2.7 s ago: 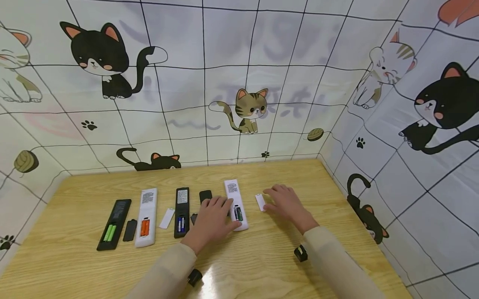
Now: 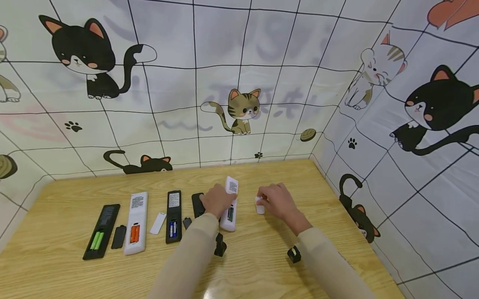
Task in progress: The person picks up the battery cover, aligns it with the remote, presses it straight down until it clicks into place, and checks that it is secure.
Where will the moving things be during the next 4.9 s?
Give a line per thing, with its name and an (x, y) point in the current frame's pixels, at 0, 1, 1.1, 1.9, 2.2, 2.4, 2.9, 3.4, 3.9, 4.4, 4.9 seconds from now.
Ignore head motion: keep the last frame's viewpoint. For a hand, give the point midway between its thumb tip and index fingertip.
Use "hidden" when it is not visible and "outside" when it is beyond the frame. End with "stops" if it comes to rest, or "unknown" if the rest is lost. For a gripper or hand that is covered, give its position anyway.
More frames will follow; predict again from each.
white remote control: (231, 203) (241, 201) (242, 201) stops
white battery cover: (260, 205) (254, 208) (251, 211) (247, 218) stops
left hand: (233, 197) (241, 190) (243, 191) (245, 191) stops
right hand: (261, 201) (254, 203) (252, 206) (249, 213) (249, 212) (249, 212) (249, 212) (251, 208) (253, 206) (252, 211) (251, 212)

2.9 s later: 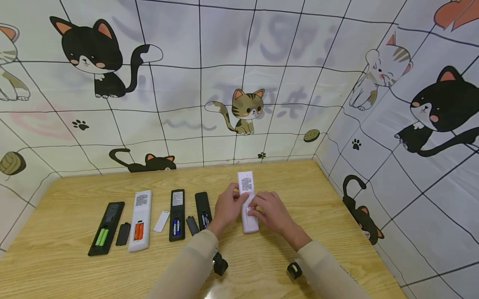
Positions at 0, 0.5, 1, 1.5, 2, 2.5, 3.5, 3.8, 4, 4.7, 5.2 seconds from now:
white remote control: (248, 202) (249, 202) (249, 202) (249, 202) (248, 202) (249, 202) (250, 203) (256, 204) (259, 205) (263, 206) (262, 207)
white battery cover: (250, 217) (250, 217) (251, 216) (251, 216) (250, 217) (251, 217) (253, 218) (258, 218) (262, 218) (267, 219) (266, 220)
left hand: (249, 190) (250, 191) (251, 191) (250, 191) (250, 191) (250, 191) (251, 191) (256, 192) (258, 193) (263, 197) (261, 197)
right hand: (252, 212) (254, 207) (256, 206) (255, 211) (254, 212) (254, 212) (258, 211) (269, 204) (275, 203) (284, 207) (283, 208)

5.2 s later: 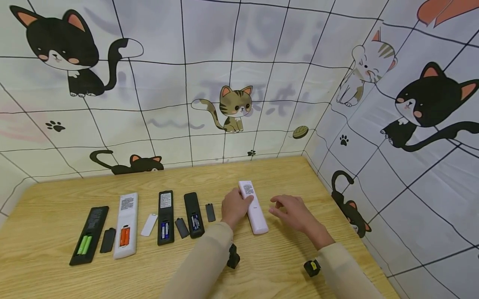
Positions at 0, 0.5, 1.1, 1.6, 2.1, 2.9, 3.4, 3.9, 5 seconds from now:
white remote control: (253, 207) (253, 208) (238, 211) stops
left hand: (251, 195) (248, 195) (248, 200) (234, 193) (215, 192) (191, 194) (192, 197) (193, 198) (197, 208)
right hand: (273, 206) (270, 206) (266, 206) (256, 207) (241, 211) (219, 215) (215, 211) (212, 210) (211, 212)

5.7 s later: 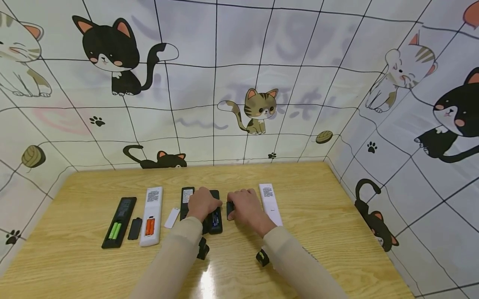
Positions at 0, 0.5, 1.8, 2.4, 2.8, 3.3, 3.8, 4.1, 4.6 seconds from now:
small black remote control: (215, 212) (216, 211) (224, 202) (231, 200) (235, 201) stops
black battery cover: (230, 209) (230, 209) (239, 206) (243, 208) (242, 208) (238, 210) stops
left hand: (217, 201) (216, 202) (225, 187) (234, 187) (238, 186) stops
right hand: (231, 212) (231, 208) (240, 206) (243, 208) (243, 209) stops

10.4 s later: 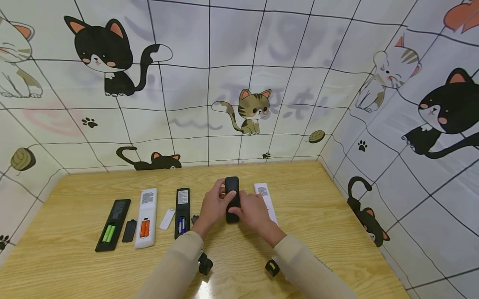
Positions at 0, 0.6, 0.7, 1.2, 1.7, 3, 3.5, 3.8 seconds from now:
small black remote control: (232, 200) (232, 200) (232, 200) (234, 199) (235, 201) (244, 213) stops
black battery cover: (232, 212) (232, 211) (232, 211) (234, 211) (236, 213) (246, 223) stops
left hand: (235, 186) (235, 186) (235, 186) (237, 185) (236, 185) (245, 199) stops
right hand: (237, 204) (237, 205) (237, 205) (238, 206) (242, 201) (259, 201) stops

